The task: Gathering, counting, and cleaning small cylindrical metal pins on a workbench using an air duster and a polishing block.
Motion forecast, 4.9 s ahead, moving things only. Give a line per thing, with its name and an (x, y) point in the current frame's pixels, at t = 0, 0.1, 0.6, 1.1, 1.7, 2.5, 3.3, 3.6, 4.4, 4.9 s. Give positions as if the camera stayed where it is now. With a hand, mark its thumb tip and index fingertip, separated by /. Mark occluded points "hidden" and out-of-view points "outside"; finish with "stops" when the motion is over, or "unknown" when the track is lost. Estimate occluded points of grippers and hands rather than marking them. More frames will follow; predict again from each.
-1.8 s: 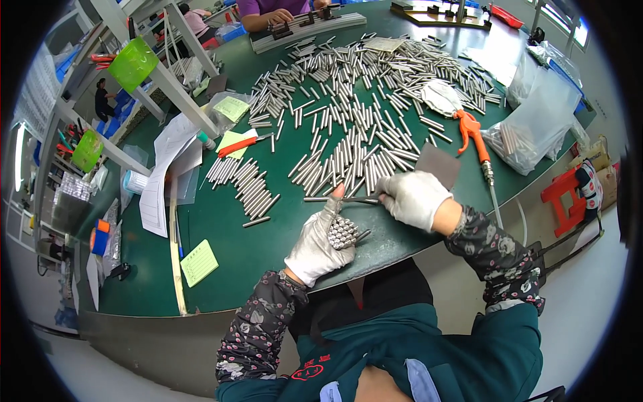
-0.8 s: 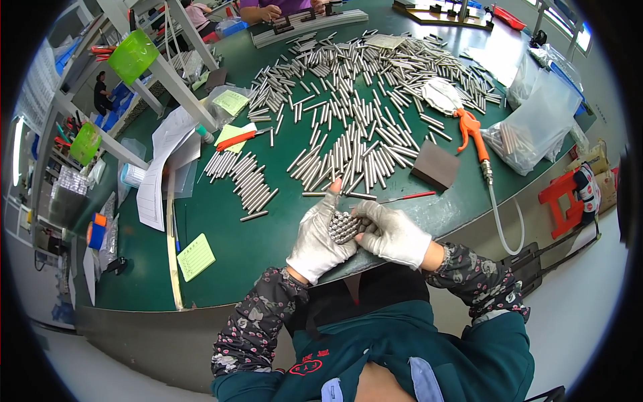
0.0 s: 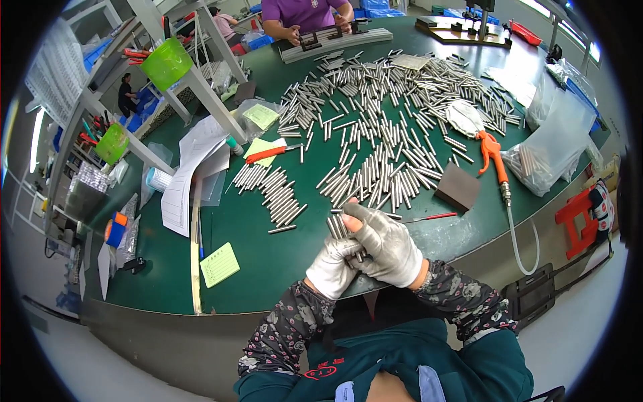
bundle of metal pins: (343, 232) (340, 230) (340, 230) (341, 232) (335, 226) (340, 229) (346, 236) (349, 238) (366, 242) (367, 242)
dark brown polishing block: (457, 187) (457, 187) (457, 187) (457, 187) (457, 187) (457, 187) (457, 187) (457, 187) (451, 185) (393, 232)
left hand: (359, 245)/(357, 207) (359, 245)/(356, 205) (360, 244)/(354, 200) (365, 250)/(352, 201) (361, 247)/(353, 199) (359, 250)/(353, 201) (371, 249)/(355, 204) (372, 253)/(368, 213) (373, 260)/(358, 199) (386, 261)/(377, 218)
right hand: (355, 257)/(343, 214) (356, 254)/(341, 217) (355, 257)/(338, 211) (353, 253)/(340, 215) (352, 263)/(339, 211) (360, 249)/(345, 212) (354, 257)/(333, 213) (357, 263)/(334, 220) (447, 209)/(461, 164) (393, 263)/(392, 209)

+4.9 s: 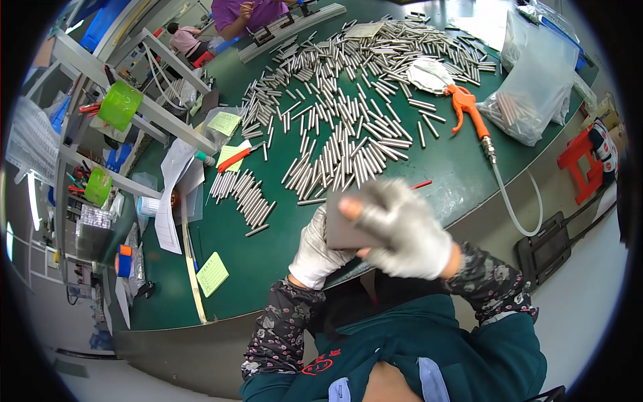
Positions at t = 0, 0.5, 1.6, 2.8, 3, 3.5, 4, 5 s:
dark brown polishing block: (352, 220) (372, 182) (368, 181) (388, 179) (392, 186) (406, 181) (385, 177) (392, 176)
left hand: (364, 246)/(347, 203) (364, 248)/(345, 204) (359, 242)/(349, 203) (364, 244)/(348, 205) (361, 245)/(347, 209) (361, 247)/(347, 209) (358, 247)/(328, 189) (356, 245)/(330, 187)
right hand: (361, 250)/(344, 196) (370, 219)/(370, 166) (368, 217)/(357, 182) (376, 238)/(365, 196) (393, 217)/(387, 177) (399, 218)/(393, 178) (382, 220)/(372, 180) (388, 213)/(383, 173)

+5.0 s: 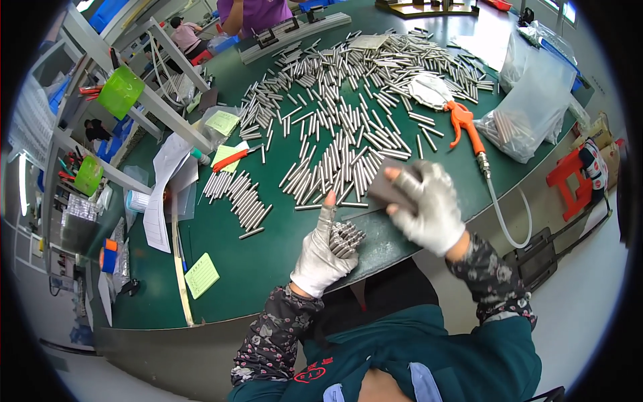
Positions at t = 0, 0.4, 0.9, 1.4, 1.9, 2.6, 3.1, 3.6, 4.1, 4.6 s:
bundle of metal pins: (346, 239) (343, 238) (340, 236) (341, 237) (291, 219) (298, 233) (303, 231) (312, 229) (317, 228) (322, 229)
dark brown polishing block: (393, 185) (384, 204) (392, 207) (404, 188) (429, 175) stops
left hand: (351, 253)/(327, 193) (353, 257)/(328, 195) (352, 253)/(337, 198) (354, 253)/(341, 207) (296, 225)/(298, 198) (304, 241)/(315, 215) (313, 240)/(321, 208) (331, 228)/(332, 212) (338, 230)/(332, 206) (342, 233)/(337, 202)
right hand: (386, 222)/(383, 182) (391, 226)/(387, 189) (390, 240)/(387, 195) (403, 220)/(401, 180) (343, 257)/(328, 200) (313, 250)/(280, 204) (316, 245)/(285, 207) (327, 250)/(299, 208) (329, 243)/(293, 211) (335, 241)/(293, 212)

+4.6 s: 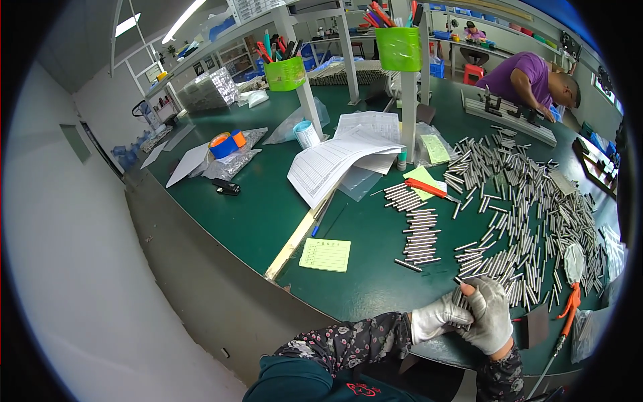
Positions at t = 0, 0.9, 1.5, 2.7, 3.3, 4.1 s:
dark brown polishing block: (535, 326) (535, 326) (530, 320) (479, 313) (507, 301) (508, 301)
left hand: (468, 321)/(480, 297) (463, 325)/(476, 306) (453, 325)/(476, 286) (456, 325)/(471, 292) (457, 325)/(478, 287) (458, 323)/(484, 277)
right hand: (457, 322)/(465, 283) (442, 329)/(462, 290) (512, 326)/(541, 301) (475, 324)/(491, 295) (491, 316)/(501, 300) (489, 314)/(503, 293)

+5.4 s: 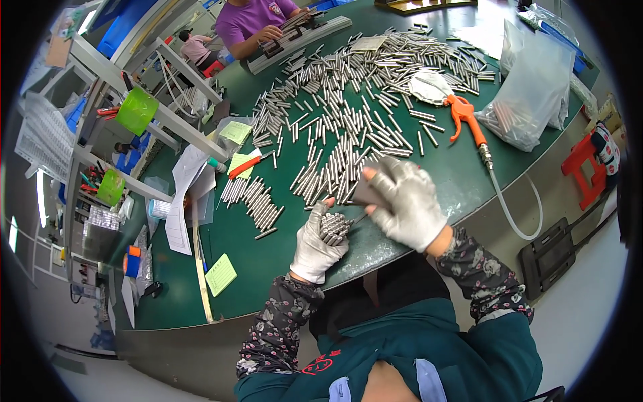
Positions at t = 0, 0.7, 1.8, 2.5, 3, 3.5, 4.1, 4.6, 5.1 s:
dark brown polishing block: (374, 186) (426, 177) (426, 177) (426, 177) (426, 177) (426, 177) (426, 177) (426, 177) (411, 179)
left hand: (349, 239)/(329, 197) (357, 250)/(337, 211) (357, 258)/(320, 192) (357, 249)/(325, 192) (357, 252)/(327, 193) (359, 254)/(335, 196) (357, 250)/(325, 190) (359, 251)/(333, 193) (359, 252)/(335, 194)
right hand: (367, 221)/(360, 181) (351, 249)/(349, 221) (341, 248)/(343, 222) (348, 247)/(344, 223) (346, 243)/(345, 224) (349, 252)/(348, 231) (347, 245)/(345, 225) (379, 203)/(373, 197) (389, 197)/(386, 184)

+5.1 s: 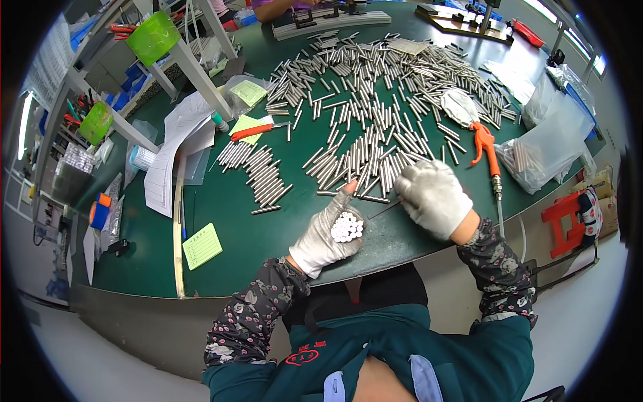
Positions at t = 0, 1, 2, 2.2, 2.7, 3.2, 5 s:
dark brown polishing block: (433, 190) (405, 186) (395, 189) (400, 184) (397, 185) (387, 183) (388, 184)
left hand: (366, 249)/(352, 184) (360, 243)/(352, 179) (360, 244)/(351, 180) (360, 246)/(353, 181) (359, 247)/(353, 185) (366, 247)/(346, 177) (361, 245)/(342, 175)
right hand: (405, 201)/(405, 188) (390, 223)/(387, 182) (385, 228)/(377, 192) (389, 224)/(381, 188) (387, 226)/(380, 190) (377, 224)/(369, 185) (386, 208)/(384, 175)

